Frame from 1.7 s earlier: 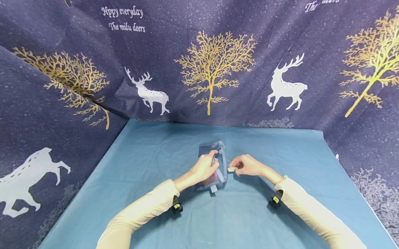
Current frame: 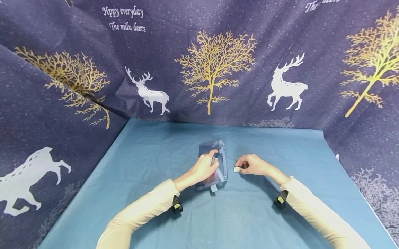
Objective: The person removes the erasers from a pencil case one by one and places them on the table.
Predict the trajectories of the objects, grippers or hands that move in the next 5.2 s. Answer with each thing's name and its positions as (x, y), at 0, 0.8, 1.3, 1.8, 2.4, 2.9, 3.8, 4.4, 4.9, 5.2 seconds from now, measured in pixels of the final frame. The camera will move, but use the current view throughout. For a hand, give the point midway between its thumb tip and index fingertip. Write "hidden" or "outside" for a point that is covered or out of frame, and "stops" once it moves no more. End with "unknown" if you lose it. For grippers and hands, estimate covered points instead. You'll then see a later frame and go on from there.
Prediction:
right hand: (238, 170) (231, 166) (227, 165) (222, 165) stops

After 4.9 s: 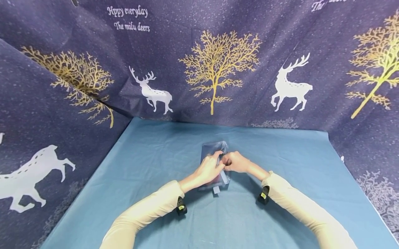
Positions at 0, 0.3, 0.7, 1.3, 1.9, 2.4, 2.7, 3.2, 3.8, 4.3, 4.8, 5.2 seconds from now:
white eraser: hidden hidden (226, 163) (227, 163) (228, 163) (229, 163) (230, 162) (233, 160) (235, 158) (236, 157) (238, 154) (240, 153)
right hand: (222, 168) (223, 167) (224, 166) (227, 165) (229, 164) (230, 164) (231, 163) (235, 161) (237, 160) (238, 158) (240, 157) (241, 156)

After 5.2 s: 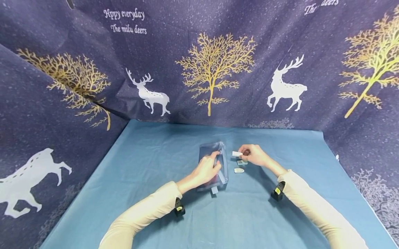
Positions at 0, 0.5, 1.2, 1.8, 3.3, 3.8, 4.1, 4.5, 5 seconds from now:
white eraser: (238, 154) (240, 153) (243, 152) (246, 152) (249, 154) stops
right hand: (239, 157) (241, 155) (245, 155) (248, 155) (251, 156) (250, 152) (248, 152) (245, 153) (236, 154)

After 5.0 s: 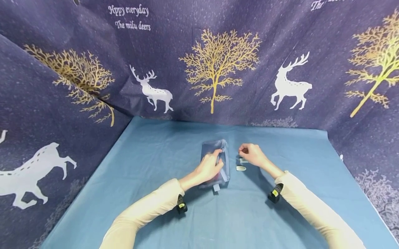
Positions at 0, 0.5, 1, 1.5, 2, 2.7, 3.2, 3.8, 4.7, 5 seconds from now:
right hand: (238, 152) (231, 155) (226, 156) (222, 160) (221, 164) (222, 171) (221, 172) (224, 173) (224, 172) (224, 170)

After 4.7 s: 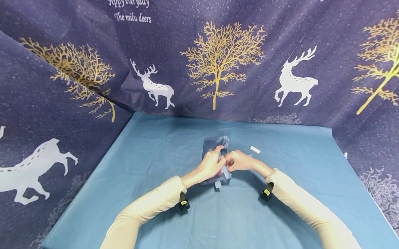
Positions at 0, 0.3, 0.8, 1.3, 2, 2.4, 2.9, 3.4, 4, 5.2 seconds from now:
pink eraser: hidden (226, 164) (228, 165) (229, 164) (229, 165) (230, 164) (233, 165) (235, 166) (236, 167) (242, 169)
right hand: (226, 170) (226, 167) (226, 167) (228, 167) (230, 167) (232, 167) (234, 167) (237, 168) (238, 168) (245, 171)

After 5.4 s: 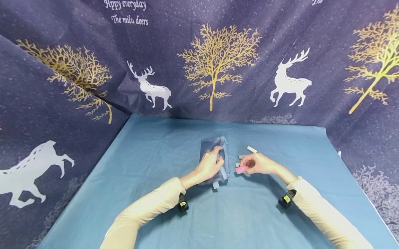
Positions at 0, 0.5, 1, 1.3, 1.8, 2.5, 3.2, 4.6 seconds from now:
right hand: (243, 171) (247, 174) (249, 176) (249, 176) (248, 174) (239, 163) (228, 162) (223, 171)

